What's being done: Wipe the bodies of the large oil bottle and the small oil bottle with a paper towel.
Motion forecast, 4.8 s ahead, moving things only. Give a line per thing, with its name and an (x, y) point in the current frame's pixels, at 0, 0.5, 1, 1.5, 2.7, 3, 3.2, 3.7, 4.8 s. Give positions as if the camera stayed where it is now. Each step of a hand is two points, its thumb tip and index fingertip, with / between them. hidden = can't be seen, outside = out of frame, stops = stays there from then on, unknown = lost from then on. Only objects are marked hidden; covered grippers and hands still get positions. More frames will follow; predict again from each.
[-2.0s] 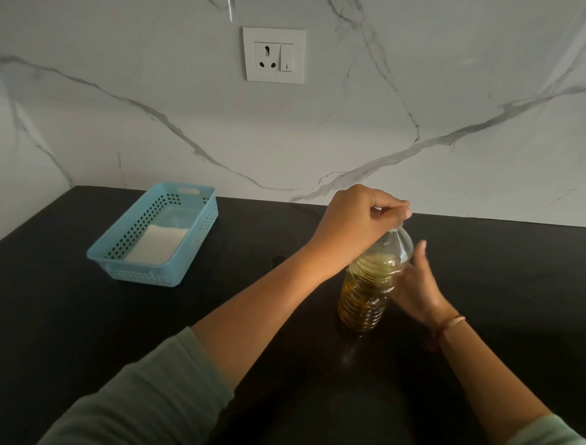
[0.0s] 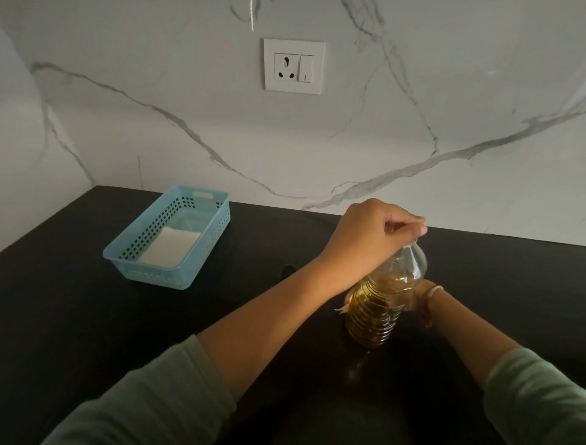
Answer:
crumpled white paper towel: (343, 308) (398, 327) (378, 315) (384, 313) (355, 335) (355, 307) (345, 333) hidden hidden
right hand: (379, 299)/(364, 300) (395, 331)/(392, 315) (398, 328)/(392, 304) (396, 321)/(395, 313) (370, 348)/(361, 332) (373, 326)/(367, 304) (367, 363)/(361, 343) (348, 318)/(353, 319) (331, 338)/(326, 319)

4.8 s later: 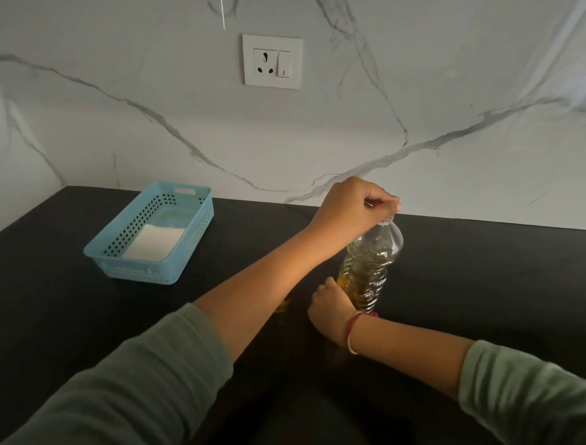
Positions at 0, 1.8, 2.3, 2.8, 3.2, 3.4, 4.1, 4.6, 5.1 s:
crumpled white paper towel: hidden hidden hidden hidden (387, 286) (391, 248) (380, 292) (373, 320) (350, 313)

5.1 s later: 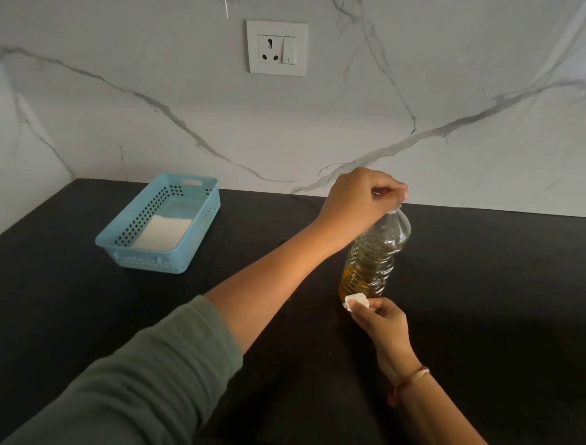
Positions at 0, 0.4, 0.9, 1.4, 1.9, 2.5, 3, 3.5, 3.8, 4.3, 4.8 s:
crumpled white paper towel: (356, 301) (343, 303) (319, 267) (287, 235) (279, 246) (289, 249) (285, 247) (285, 246) (284, 238) (299, 252) (280, 235)
left hand: (404, 190)/(404, 185) (409, 193)/(390, 168) (286, 216)/(284, 200) (296, 270)/(281, 236) (293, 267)/(283, 250) stops
right hand: (352, 303)/(359, 304) (337, 306)/(345, 291) (314, 271)/(312, 256) (298, 240)/(284, 224) (288, 244)/(277, 238) (296, 248)/(290, 240) (302, 265)/(286, 245) (297, 267)/(287, 245) (297, 249)/(285, 234) (306, 255)/(307, 233) (298, 245)/(283, 239)

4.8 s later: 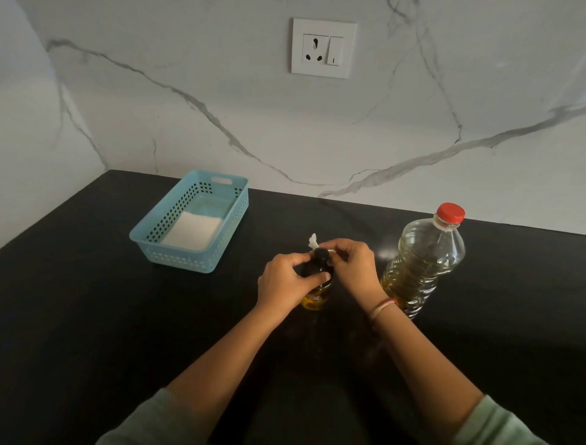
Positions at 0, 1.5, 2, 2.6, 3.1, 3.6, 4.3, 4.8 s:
crumpled white paper towel: (315, 243) (314, 244) (316, 243) (314, 249) (308, 265) (309, 263) (309, 260) (309, 274)
left hand: (329, 274)/(317, 254) (330, 270)/(317, 252) (329, 269)/(317, 255) (331, 275)/(328, 257) (302, 267)/(311, 256) (307, 265)/(312, 256) (309, 259)/(313, 252) (305, 274)/(309, 267)
right hand: (333, 255)/(318, 247) (333, 256)/(314, 249) (311, 255)/(316, 245) (319, 247)/(312, 241) (314, 255)/(319, 227) (316, 255)/(323, 227) (315, 255)/(324, 227) (315, 253)/(325, 232)

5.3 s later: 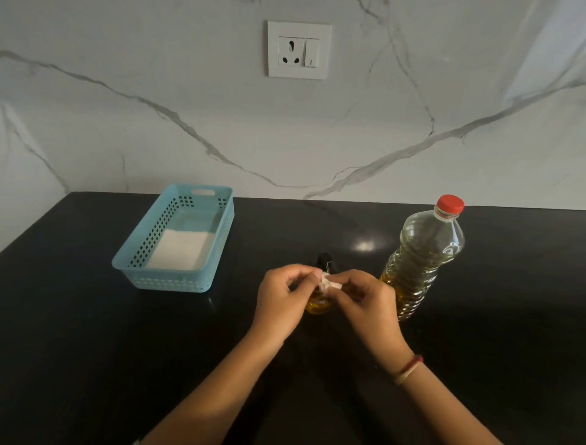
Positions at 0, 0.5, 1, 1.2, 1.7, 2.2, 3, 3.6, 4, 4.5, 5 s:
crumpled white paper towel: (327, 284) (330, 272) (335, 270) (336, 252) (336, 249) (342, 280) (343, 272) (334, 273) (335, 271) (336, 263) (332, 260)
left hand: (319, 273)/(325, 270) (337, 256)/(333, 246) (335, 256)/(332, 244) (337, 257)/(335, 247) (336, 256)/(334, 245) (335, 256)/(332, 243) (335, 255)/(333, 242) (327, 253)/(327, 240) stops
right hand: (325, 289)/(325, 277) (331, 279)/(337, 270) (338, 273)/(349, 262) (336, 253)/(343, 244) (341, 252)/(341, 242) (343, 284)/(344, 272) (343, 282)/(338, 264) (339, 281)/(334, 262) (344, 279)/(332, 262) (343, 268)/(329, 252) (331, 262)/(312, 250)

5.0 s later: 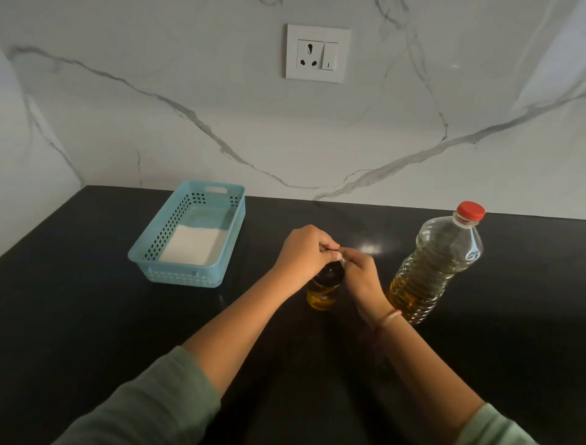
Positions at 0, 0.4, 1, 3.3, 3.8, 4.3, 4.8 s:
crumpled white paper towel: (343, 261) (348, 262) hidden hidden hidden hidden (349, 279)
right hand: (343, 264)/(324, 250) (353, 266)/(343, 255) (348, 254)/(334, 257) unknown

